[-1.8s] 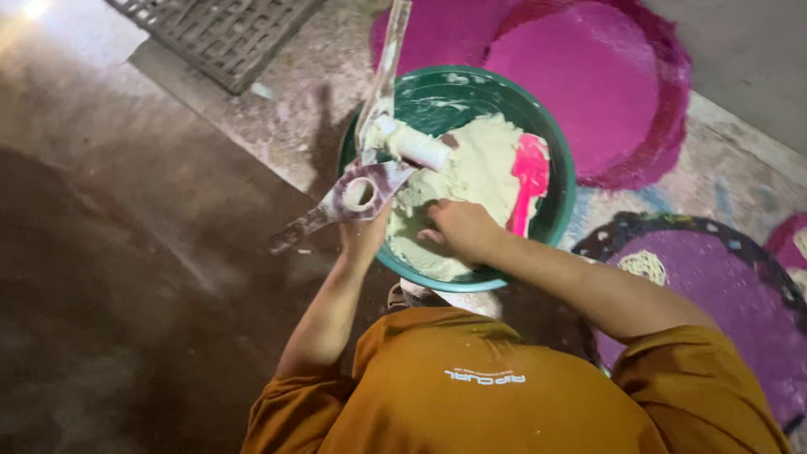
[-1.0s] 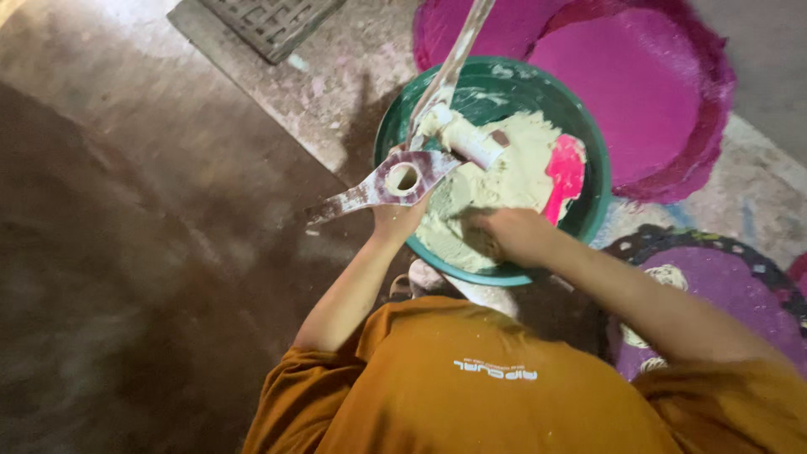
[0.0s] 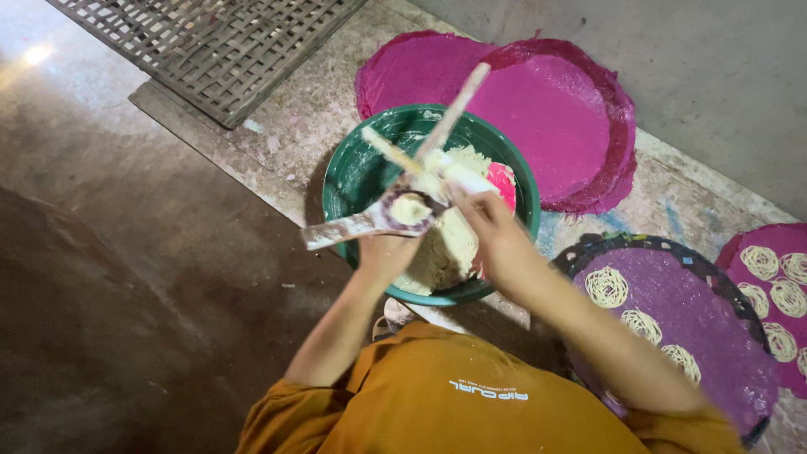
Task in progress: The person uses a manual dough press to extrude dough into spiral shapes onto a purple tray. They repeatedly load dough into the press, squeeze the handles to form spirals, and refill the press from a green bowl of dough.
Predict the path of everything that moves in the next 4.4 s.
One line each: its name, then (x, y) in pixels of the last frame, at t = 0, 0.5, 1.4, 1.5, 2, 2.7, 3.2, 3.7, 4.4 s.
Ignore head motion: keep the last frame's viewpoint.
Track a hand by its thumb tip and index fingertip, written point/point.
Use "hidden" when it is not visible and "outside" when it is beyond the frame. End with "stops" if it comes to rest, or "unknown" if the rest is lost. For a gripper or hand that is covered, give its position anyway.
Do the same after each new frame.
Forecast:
wooden dough press: (411, 202) (394, 183) (335, 175) (316, 163) (607, 300) (647, 354) outside outside (698, 409)
dark round tray with purple mat: (666, 334) (666, 334) (666, 334) (666, 334) (666, 334) (666, 334) (669, 356) (645, 337) (665, 343)
small dough-covered knife: (406, 161) (440, 186) (445, 242) (417, 252) (420, 264) (425, 281) stops
left hand: (431, 221)/(411, 189) (408, 199)/(395, 173) (356, 189)/(340, 175) (340, 190)/(338, 181) (532, 331)/(551, 292) (620, 376)/(623, 343) (555, 344)/(547, 296) (573, 269)/(570, 244) (667, 296)/(676, 307)
right hand: (482, 236)/(446, 188) (491, 241)/(471, 209) (500, 277)/(487, 255) (475, 269)/(461, 242) (718, 305)/(744, 229) (701, 451)/(645, 375) outside outside/(754, 439) outside

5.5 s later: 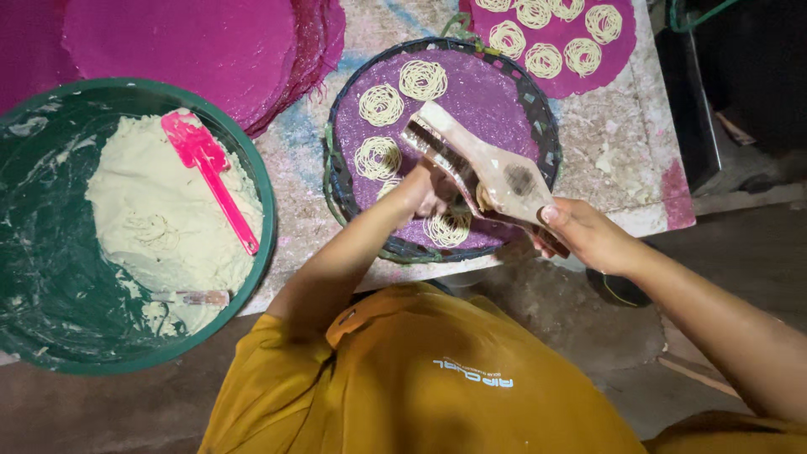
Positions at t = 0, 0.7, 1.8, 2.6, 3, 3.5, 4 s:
wooden dough press: (498, 187) (569, 155) (454, 192) (460, 166) (493, 146) (475, 144) (467, 135)
left hand: (434, 141)/(462, 170) (368, 226)/(330, 189) (354, 123)/(374, 137) (386, 119)/(415, 129) (402, 208)/(409, 171) (375, 65)/(400, 94) (372, 59)/(395, 86)
right hand: (549, 208)/(538, 236) (621, 200)/(552, 195) (507, 199)/(514, 239) (508, 186)/(511, 213) (533, 176)/(525, 199) (522, 162)/(529, 195) (514, 150)/(520, 178)

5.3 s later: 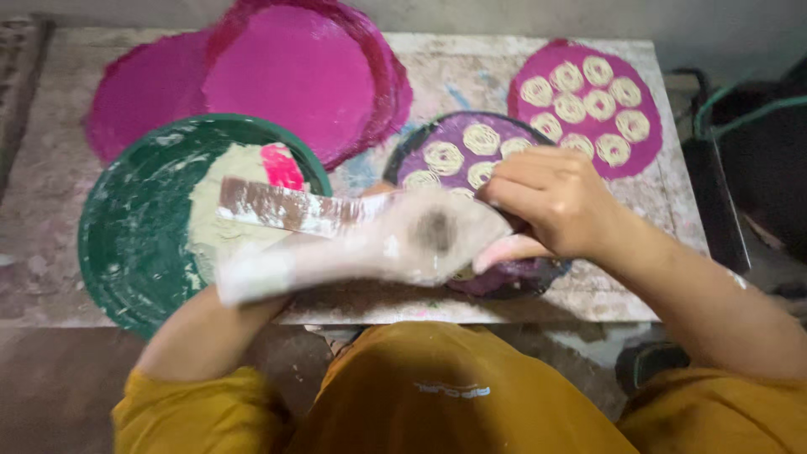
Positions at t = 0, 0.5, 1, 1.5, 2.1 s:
wooden dough press: (397, 233) (270, 370) (129, 259) (95, 274) (90, 281)
small dough-covered knife: (247, 294) (247, 294) (247, 294) (221, 269) (245, 274)
left hand: (464, 267)/(471, 252) (208, 408)/(232, 385) (173, 306)/(160, 288) (132, 269)/(101, 257) (126, 268)/(90, 259)
right hand: (482, 275)/(497, 203) (348, 344)/(370, 323) (165, 215)/(129, 185) (255, 256)/(249, 246) (272, 280)/(246, 275)

